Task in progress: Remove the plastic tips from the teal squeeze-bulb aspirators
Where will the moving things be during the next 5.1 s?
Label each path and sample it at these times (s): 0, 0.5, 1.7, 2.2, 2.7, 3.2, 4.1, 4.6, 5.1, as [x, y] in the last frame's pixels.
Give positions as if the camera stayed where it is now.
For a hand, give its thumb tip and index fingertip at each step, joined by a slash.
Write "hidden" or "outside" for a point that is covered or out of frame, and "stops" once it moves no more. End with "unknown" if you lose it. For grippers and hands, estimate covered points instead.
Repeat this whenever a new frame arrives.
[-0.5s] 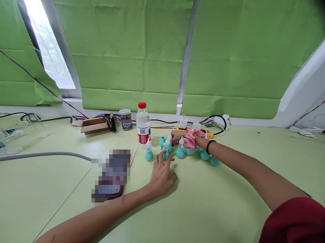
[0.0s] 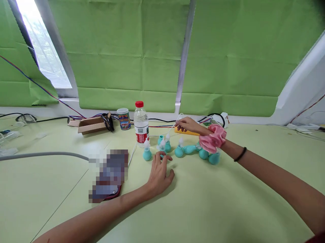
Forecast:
teal squeeze-bulb aspirator: [179, 151] [178, 146] [160, 178] [159, 178] [163, 187] [163, 188] [159, 173] [163, 179] [175, 202]
white plastic nozzle tip: [181, 140] hidden [176, 162] [178, 173] stops
clear plastic collar: hidden hidden [171, 170] [165, 161] [170, 165] [169, 166] [162, 158] [174, 169] [181, 181]
left hand: [170, 171]/[172, 161] [174, 171]/[175, 163] [171, 178]/[171, 178] [164, 166]/[165, 169] [170, 173]/[167, 173] [170, 173]/[166, 174] [163, 164]/[163, 163] [173, 180]/[170, 181] [180, 208]/[185, 203]
right hand: [176, 124]/[176, 128] [175, 135]/[182, 142] [173, 159]/[183, 170] [174, 169]/[183, 174] [173, 171]/[171, 170] [175, 173]/[172, 174] [173, 172]/[172, 174] [171, 179]/[175, 175] [175, 175]/[186, 183]

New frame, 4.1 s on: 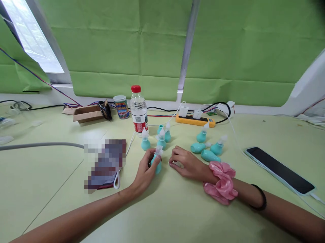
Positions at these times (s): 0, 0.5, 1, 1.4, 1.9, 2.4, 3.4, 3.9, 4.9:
teal squeeze-bulb aspirator: [157, 165] [161, 172] [172, 196] [159, 163] [156, 164] [160, 164] [159, 159] stops
teal squeeze-bulb aspirator: [197, 148] [197, 148] [197, 148] [197, 148] [197, 148] [197, 148] [196, 146] [189, 161] [197, 151]
white plastic nozzle tip: hidden hidden hidden hidden hidden hidden [179, 148] [164, 181] [154, 161]
clear plastic collar: [159, 151] [173, 164] [181, 182] [179, 155] [177, 152] [166, 156] stops
clear plastic collar: hidden hidden hidden hidden hidden hidden hidden [173, 174] [177, 151]
left hand: [161, 156]/[161, 155] [172, 173]/[168, 173] [179, 202]/[184, 197] [163, 165]/[166, 156] [162, 162]/[164, 158] [165, 165]/[168, 159] [164, 173]/[165, 162] [171, 185]/[166, 191] [156, 163]/[146, 176]
right hand: [172, 164]/[170, 166] [169, 172]/[174, 167] [173, 168]/[186, 177] [176, 148]/[191, 154] [175, 153]/[177, 151] [187, 146]/[186, 144] [203, 154]/[194, 142] [196, 171]/[183, 158] [184, 156]/[186, 150]

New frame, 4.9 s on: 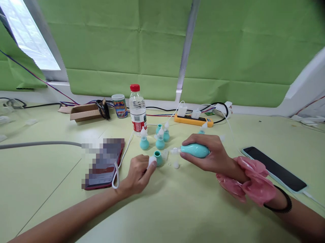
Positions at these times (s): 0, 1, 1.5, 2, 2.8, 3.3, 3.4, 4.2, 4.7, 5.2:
teal squeeze-bulb aspirator: [196, 151] [189, 151] [180, 167] [172, 178] [169, 189] [168, 191] [168, 190] [169, 187] [167, 187] [167, 184]
white plastic nozzle tip: [152, 161] [151, 147] stops
clear plastic collar: [175, 151] [171, 153] [164, 168] [160, 169] [161, 170] [162, 172] [162, 172] [160, 169] [161, 173] [158, 167]
left hand: [155, 162]/[144, 176] [156, 162]/[153, 171] [164, 173]/[167, 166] [165, 172]/[162, 173] [164, 173]/[164, 176] [165, 176]/[164, 178] [165, 175]/[164, 177] [162, 172]/[162, 174] [165, 176]/[163, 176] [160, 167]/[159, 171]
right hand: [182, 155]/[184, 149] [179, 156]/[180, 150] [171, 173]/[173, 167] [169, 173]/[167, 172] [170, 175]/[168, 176] [170, 175]/[170, 178] [170, 176]/[171, 179] [168, 175]/[166, 175] [170, 175]/[167, 176] [175, 169]/[175, 174]

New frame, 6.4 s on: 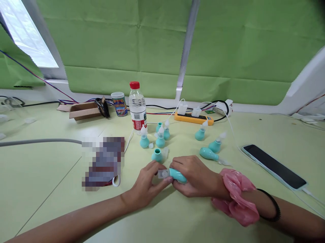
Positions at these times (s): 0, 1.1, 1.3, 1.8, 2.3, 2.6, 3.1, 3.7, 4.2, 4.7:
teal squeeze-bulb aspirator: [178, 176] [188, 145] [182, 147] [180, 151] stops
teal squeeze-bulb aspirator: [208, 154] [208, 154] [208, 154] [208, 154] [207, 168] [191, 166] [187, 168] [178, 181] stops
white plastic nozzle tip: hidden hidden hidden hidden [203, 185] [166, 181] [164, 171] hidden hidden hidden
clear plastic collar: [164, 173] [173, 160] [173, 160] [173, 160] [173, 160] hidden hidden hidden hidden hidden
clear plastic collar: hidden hidden hidden hidden hidden [176, 177] [174, 168] [167, 166] stops
left hand: [169, 177]/[164, 177] [163, 172]/[166, 163] [168, 181]/[174, 175] [170, 186]/[174, 184] [173, 192]/[175, 180] [170, 183]/[169, 187] [165, 172]/[160, 180] [165, 171]/[164, 176] [163, 170]/[165, 176] [164, 172]/[167, 170]
right hand: [174, 178]/[175, 176] [179, 147]/[176, 146] [176, 145]/[174, 144] [198, 154]/[195, 142] [213, 174]/[201, 163] [195, 177]/[188, 166] [178, 173]/[181, 169] [168, 174]/[171, 171] [169, 170]/[174, 172] [169, 169]/[174, 172]

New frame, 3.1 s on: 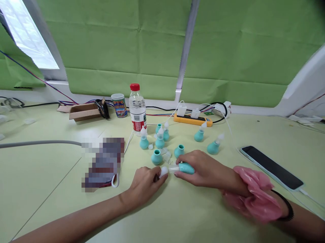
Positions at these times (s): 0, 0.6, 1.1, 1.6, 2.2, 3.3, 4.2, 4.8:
teal squeeze-bulb aspirator: [186, 169] [178, 181] [177, 181] [176, 181] [190, 164] [183, 195] [186, 142] [185, 143]
clear plastic collar: [174, 169] [166, 166] [167, 165] [168, 165] [182, 149] [163, 181] [171, 167] [171, 167]
left hand: [165, 173]/[160, 181] [165, 172]/[164, 177] [162, 171]/[165, 176] [164, 173]/[166, 170] [161, 170]/[162, 172] [165, 168]/[157, 185] [164, 176]/[165, 176] [165, 182]/[166, 182]
right hand: [178, 173]/[180, 170] [167, 174]/[170, 171] [169, 171]/[173, 172] [169, 169]/[173, 172] [180, 155]/[185, 156] [176, 209]/[177, 205] [183, 140]/[182, 137] [202, 130]/[202, 127]

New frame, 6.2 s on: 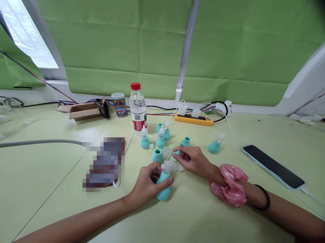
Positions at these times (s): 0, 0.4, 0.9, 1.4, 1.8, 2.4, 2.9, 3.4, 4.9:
teal squeeze-bulb aspirator: [164, 187] [165, 186] [179, 188] [179, 184] [180, 185] [203, 170] [191, 181] [193, 196] [194, 152]
clear plastic collar: [167, 167] [168, 167] [170, 167] [170, 163] [170, 163] [187, 151] [175, 167] hidden hidden
left hand: [173, 179]/[163, 178] [173, 182]/[164, 178] [167, 173]/[169, 173] [165, 171]/[170, 169] [165, 170]/[168, 172] [174, 154]/[173, 158] [171, 145]/[171, 149] [189, 177]/[177, 187] [174, 172]/[180, 168]
right hand: [173, 158]/[172, 153] [167, 175]/[166, 175] [172, 168]/[168, 175] [172, 164]/[169, 171] [172, 165]/[169, 172] [189, 149]/[185, 161] [180, 165]/[178, 176] [181, 170]/[186, 196] [213, 142]/[212, 130]

